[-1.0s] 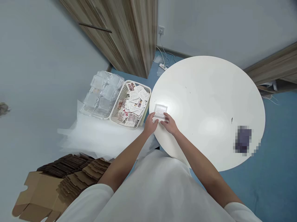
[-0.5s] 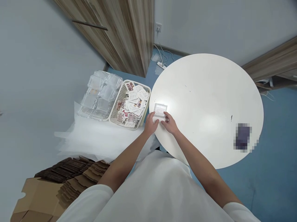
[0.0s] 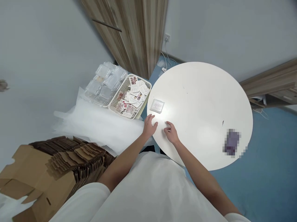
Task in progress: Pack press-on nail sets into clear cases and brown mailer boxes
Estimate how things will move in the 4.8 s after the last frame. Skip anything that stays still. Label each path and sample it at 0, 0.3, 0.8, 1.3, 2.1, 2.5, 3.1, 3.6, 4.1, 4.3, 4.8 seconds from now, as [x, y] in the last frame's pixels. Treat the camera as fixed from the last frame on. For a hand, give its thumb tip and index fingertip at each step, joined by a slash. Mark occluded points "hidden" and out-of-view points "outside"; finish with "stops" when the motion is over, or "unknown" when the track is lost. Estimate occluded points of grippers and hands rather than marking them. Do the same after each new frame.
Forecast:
brown cardboard mailer box: [35, 182] [35, 182] [35, 182] [48, 171] [45, 170] [29, 181] outside [113, 135] [183, 134] [189, 134] [188, 130]
left hand: [157, 123]/[155, 116] [161, 139]/[160, 133] [107, 185]/[103, 174] [59, 208]/[51, 197] [46, 213]/[61, 203] outside/[46, 211] outside [76, 191]/[77, 174] [164, 152]/[166, 141] [172, 142]/[173, 136] [174, 133]/[175, 127]
right hand: [165, 129]/[167, 122] [169, 141]/[167, 134] [134, 166]/[131, 161] [60, 189]/[39, 184] [42, 207]/[61, 187] outside [3, 208]/outside [139, 174]/[145, 151] [215, 159]/[204, 150] [217, 157]/[210, 152] [205, 152]/[202, 146]

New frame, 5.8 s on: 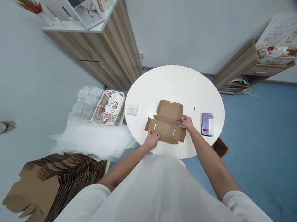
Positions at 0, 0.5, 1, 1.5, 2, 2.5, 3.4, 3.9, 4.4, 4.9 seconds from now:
left hand: [156, 139]/[163, 135] [161, 139]/[165, 123] [162, 138]/[167, 125] [150, 136]/[147, 128] [155, 134]/[153, 130] [153, 132]/[153, 132] [159, 142]/[156, 124] [161, 142]/[159, 124] [163, 143]/[160, 124] [163, 144]/[161, 125]
right hand: [182, 119]/[181, 117] [183, 125]/[179, 122] [171, 142]/[172, 125] [171, 141]/[171, 124] [168, 142]/[169, 124] [166, 146]/[168, 126] [169, 144]/[169, 125] [187, 137]/[193, 132] [181, 134]/[181, 131] [180, 136]/[180, 135]

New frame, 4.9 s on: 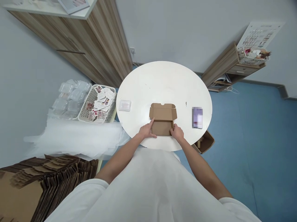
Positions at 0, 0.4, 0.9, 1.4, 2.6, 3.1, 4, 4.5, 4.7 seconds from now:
small clear plastic nail case: [125, 105] [125, 105] [125, 105] [125, 105] [124, 106] [131, 111] [168, 123] stops
brown cardboard mailer box: [162, 121] [163, 120] [166, 116] [167, 115] stops
left hand: [157, 138]/[154, 120] [157, 137]/[151, 121] [159, 130]/[156, 123] [160, 132]/[153, 123] [123, 110]/[123, 106] [129, 115]/[129, 112] [162, 126]/[161, 120] [162, 130]/[162, 123] [162, 130]/[162, 123]
right hand: [172, 130]/[173, 129] [170, 130]/[174, 128] [172, 130]/[174, 125] [173, 131]/[177, 125] [128, 112]/[130, 108] [137, 117]/[137, 113] [168, 130]/[167, 124] [164, 131]/[166, 127] [164, 130]/[165, 127]

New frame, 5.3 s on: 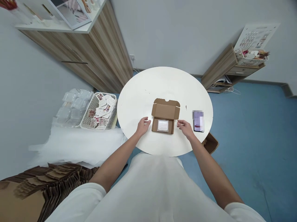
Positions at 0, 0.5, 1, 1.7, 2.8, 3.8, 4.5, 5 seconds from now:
brown cardboard mailer box: [165, 117] [165, 117] [165, 116] [163, 125] [162, 128] [163, 131] stops
left hand: [150, 121]/[149, 118] [148, 106]/[153, 111] [146, 105]/[154, 108] [155, 123]/[152, 121] [157, 137]/[155, 128] [155, 131]/[154, 123] [156, 131]/[154, 124] [152, 128]/[152, 125]
right hand: [178, 123]/[177, 122] [186, 110]/[177, 114] [184, 107]/[173, 110] [175, 125]/[174, 124] [169, 140]/[170, 132] [177, 130]/[175, 127] stops

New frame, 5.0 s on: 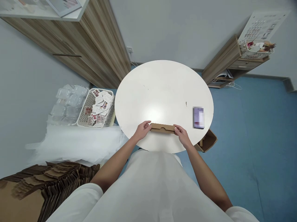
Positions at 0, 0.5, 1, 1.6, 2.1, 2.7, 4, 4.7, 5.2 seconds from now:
brown cardboard mailer box: [162, 128] [162, 129] [162, 129] [165, 129] [165, 131] [184, 139] hidden hidden hidden
left hand: [151, 126]/[152, 123] [151, 130]/[151, 125] [155, 136]/[152, 126] [161, 137]/[153, 130] [158, 134]/[152, 128] [177, 140]/[174, 131] [207, 144]/[201, 138] [129, 156]/[127, 149] [118, 157]/[115, 149]
right hand: [176, 128]/[173, 125] [174, 130]/[173, 126] [173, 134]/[173, 128] [175, 135]/[176, 129] [173, 134]/[176, 129] [193, 146]/[196, 141] [232, 144]/[230, 137] [144, 148]/[143, 142] [126, 138]/[126, 137]

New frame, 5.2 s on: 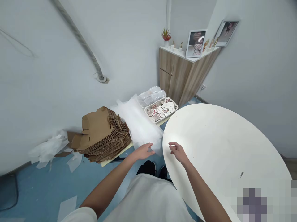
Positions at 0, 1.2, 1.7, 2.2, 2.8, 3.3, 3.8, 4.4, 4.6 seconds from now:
white card of press-on nails: hidden hidden [158, 109] [175, 131] [199, 166] [197, 161] [195, 158] [192, 165] [194, 166]
left hand: [155, 153]/[154, 146] [159, 115]/[158, 115] [157, 112]/[158, 111] [174, 135]/[174, 135] [192, 165]/[191, 163] [192, 155]/[191, 153] [194, 158]/[190, 161] [192, 160]/[193, 163] [188, 169]/[195, 156]
right hand: [170, 147]/[168, 146] [158, 118]/[159, 116] [157, 112]/[162, 109] [178, 133]/[181, 131] [198, 170]/[202, 171] [200, 168]/[200, 170] [188, 166]/[187, 162] [192, 175]/[201, 164] [193, 177]/[203, 166]

